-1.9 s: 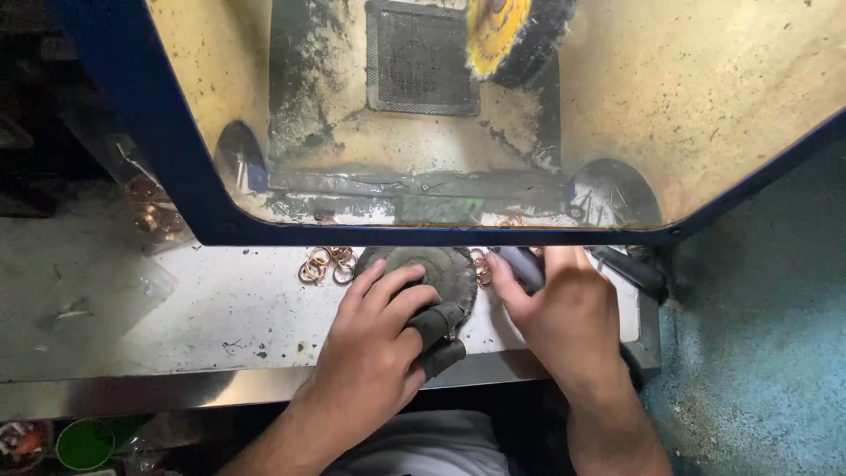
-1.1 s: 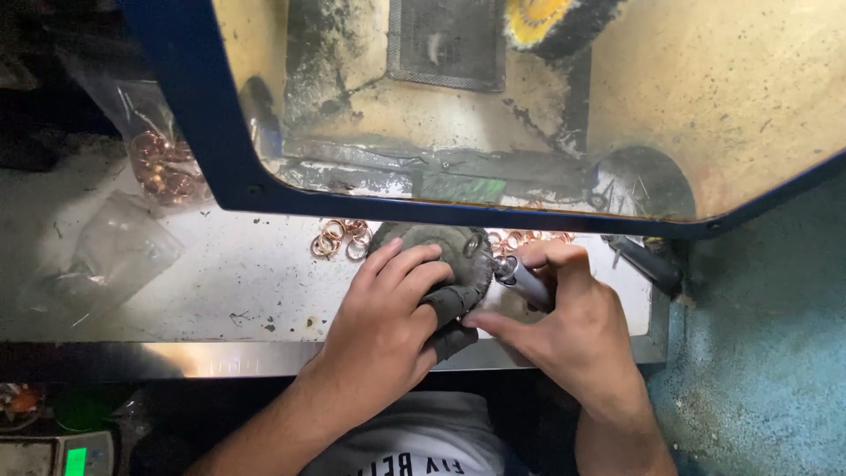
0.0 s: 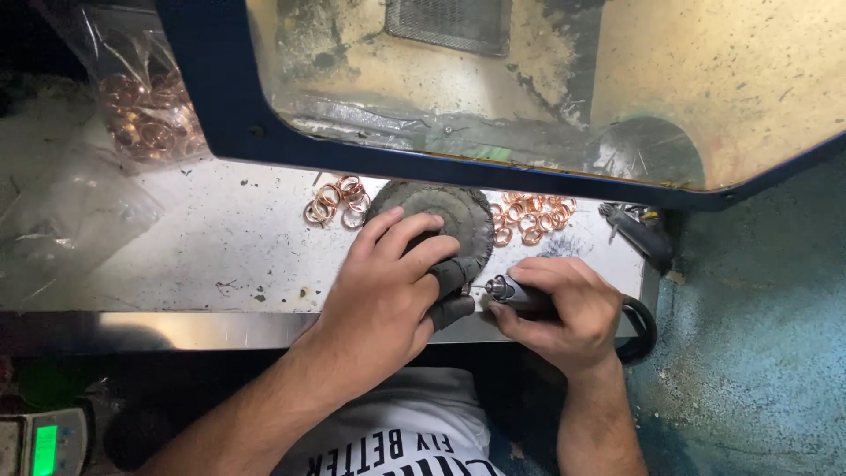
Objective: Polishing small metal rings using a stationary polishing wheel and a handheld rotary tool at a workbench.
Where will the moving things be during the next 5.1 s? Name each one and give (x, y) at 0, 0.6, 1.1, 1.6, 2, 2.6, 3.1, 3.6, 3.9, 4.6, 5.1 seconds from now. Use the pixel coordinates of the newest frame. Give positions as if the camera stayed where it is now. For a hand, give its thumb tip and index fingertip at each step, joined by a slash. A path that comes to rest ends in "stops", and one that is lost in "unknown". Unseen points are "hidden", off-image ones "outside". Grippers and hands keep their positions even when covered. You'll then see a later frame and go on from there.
handheld rotary tool: (524, 296) (523, 296) (521, 294) (520, 292) (519, 293) (519, 295) (520, 294) (521, 293) (519, 295) (524, 296) (580, 268)
left hand: (420, 311)/(421, 307) (423, 310)/(423, 305) (429, 308)/(429, 300) (422, 307)/(429, 296) (426, 307)/(431, 297) (433, 304)/(426, 302) (435, 304)/(426, 303) (421, 311)/(425, 303) (422, 307)/(426, 302) (438, 303)/(427, 301) (422, 309)/(423, 302)
right hand: (491, 295)/(517, 273) (492, 299)/(516, 272) (490, 297)/(514, 270) (490, 298)/(511, 270) (488, 300)/(513, 271) (489, 301)/(512, 273) (492, 300)/(514, 274) (492, 296)/(515, 272) (488, 300)/(512, 273) (492, 300)/(519, 272) (554, 261)/(588, 252)

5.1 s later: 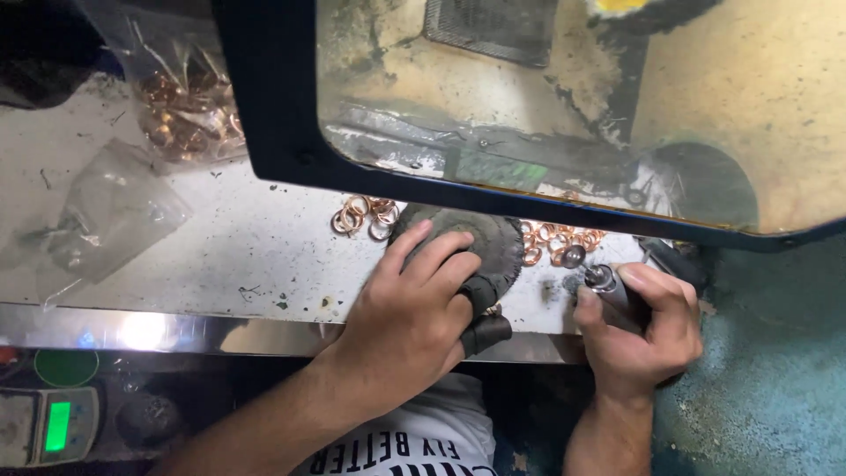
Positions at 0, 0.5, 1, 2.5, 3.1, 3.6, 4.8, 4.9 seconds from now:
handheld rotary tool: (615, 295) (614, 296) (610, 295) (539, 292) (583, 278) (576, 279) (581, 245) (586, 248)
small copper ring: (493, 311) (471, 308) hidden hidden (498, 303) stops
left hand: (447, 326)/(450, 320) (486, 341)/(442, 291) (392, 245)/(315, 224) (473, 362)/(465, 277) (490, 314)/(471, 292) (481, 319)/(456, 310) (499, 326)/(491, 294) (500, 326)/(492, 294)
right hand: (588, 286)/(624, 279) (588, 289)/(622, 278) (585, 278)/(619, 274) (509, 307)/(523, 256) (522, 293)/(576, 232) (505, 302)/(572, 232) (548, 229)/(584, 206) (554, 237)/(601, 261)

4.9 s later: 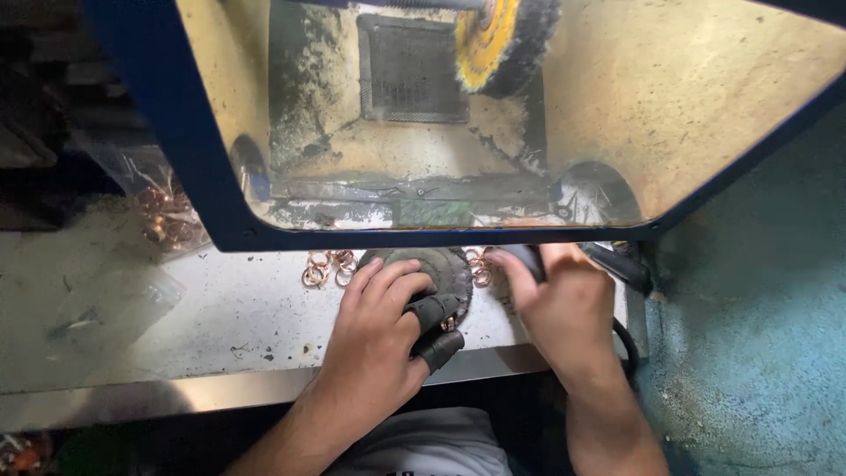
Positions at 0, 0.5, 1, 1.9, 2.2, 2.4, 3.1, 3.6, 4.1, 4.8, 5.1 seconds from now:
handheld rotary tool: (524, 260) (504, 290) (521, 323) (499, 323) stops
left hand: (454, 340)/(442, 314) (427, 341)/(418, 331) (444, 337)/(417, 332) (430, 338)/(418, 336) (452, 333)/(426, 326) (445, 333)/(420, 332) (425, 340)/(413, 341) (425, 343)/(414, 339) (423, 341)/(415, 339) (434, 340)/(413, 342) (416, 347)/(412, 345)
right hand: (493, 256)/(540, 269) (455, 331)/(518, 258) (498, 326)/(519, 304) (469, 332)/(488, 304) stops

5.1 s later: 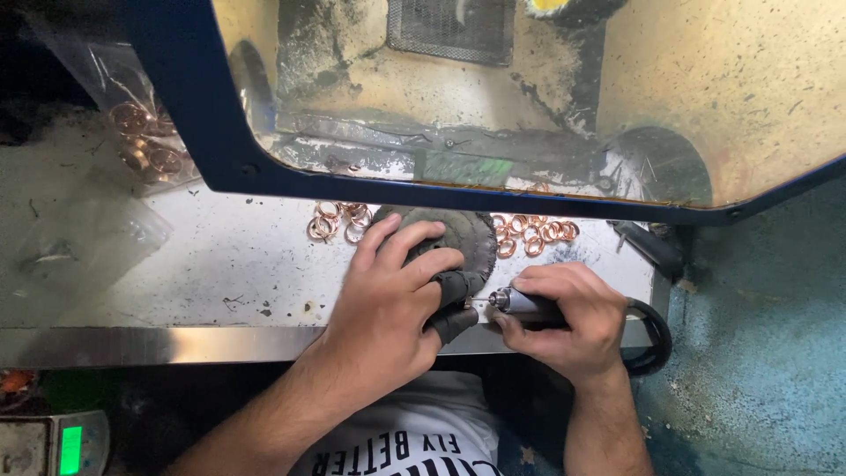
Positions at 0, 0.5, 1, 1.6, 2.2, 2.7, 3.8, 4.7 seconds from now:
handheld rotary tool: (527, 304) (522, 306) (519, 304) (522, 305) (527, 308) (561, 298) (526, 306) (521, 305)
left hand: (432, 317)/(428, 315) (423, 320)/(425, 317) (436, 314)/(434, 310) (433, 315)/(427, 314) (449, 311)/(431, 313) (468, 313)/(429, 310) (424, 321)/(429, 315) (423, 322)/(430, 313)
right hand: (493, 308)/(519, 283) (489, 313)/(513, 284) (487, 315)/(511, 283) (493, 312)/(516, 283) (495, 308)/(522, 285) (526, 308)/(567, 281) (491, 308)/(525, 283) (489, 308)/(515, 282)

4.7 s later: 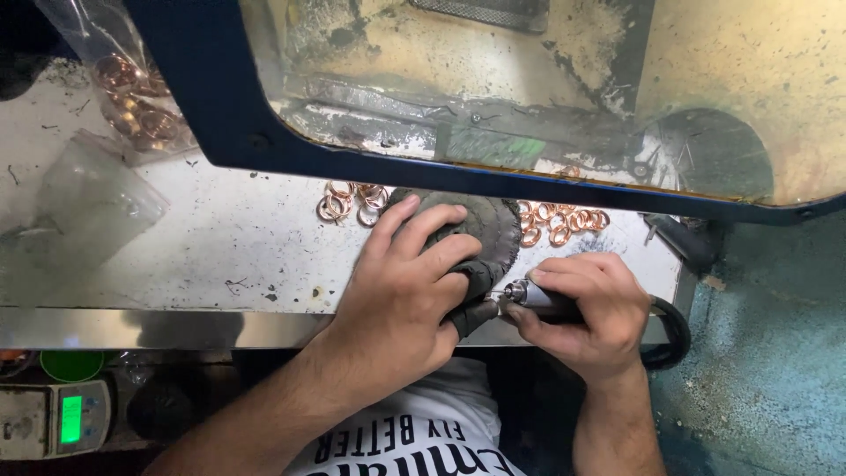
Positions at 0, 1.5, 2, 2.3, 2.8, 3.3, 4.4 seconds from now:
handheld rotary tool: (545, 299) (610, 288) (605, 288) (607, 288) (632, 296) (634, 304) (544, 258)
small copper ring: (492, 295) (493, 297) (494, 296) (495, 296) (489, 282) (480, 260) (479, 280)
left hand: (440, 313)/(448, 305) (451, 319)/(445, 307) (450, 321)/(442, 314) (447, 321)/(440, 314) (500, 300)/(450, 284) (449, 286)/(432, 276) (471, 307)/(457, 275)
right hand: (510, 300)/(540, 274) (581, 289)/(626, 276) (576, 288)/(620, 275) (576, 288)/(620, 276) (601, 297)/(643, 279) (618, 296)/(644, 279) (489, 268)/(550, 227)

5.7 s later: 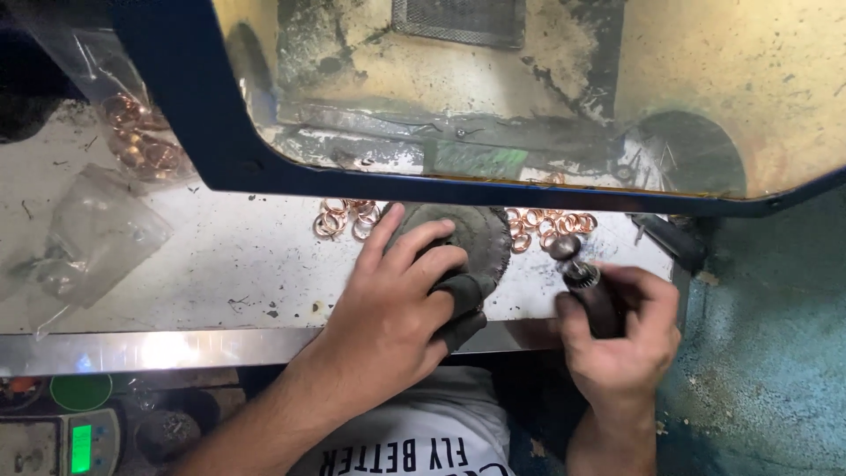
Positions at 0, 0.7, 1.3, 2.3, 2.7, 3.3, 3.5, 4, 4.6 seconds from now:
small copper ring: hidden (477, 309) (471, 310) (478, 307) (478, 307) (479, 308) (479, 308) (471, 292) (476, 294)
left hand: (448, 323)/(449, 311) (441, 317)/(439, 317) (457, 318)/(454, 293) (477, 322)/(465, 286) (482, 335)/(468, 274) (460, 447)/(479, 336) (465, 474)/(477, 349) (416, 343)/(407, 290) (424, 346)/(408, 283)
right hand: (566, 296)/(614, 271) (382, 413)/(391, 396) (519, 361)/(527, 346) (483, 305)/(504, 292) (499, 297)/(515, 291) (444, 467)/(417, 454) (426, 463)/(410, 459) (480, 300)/(488, 286) (478, 302)/(474, 276)

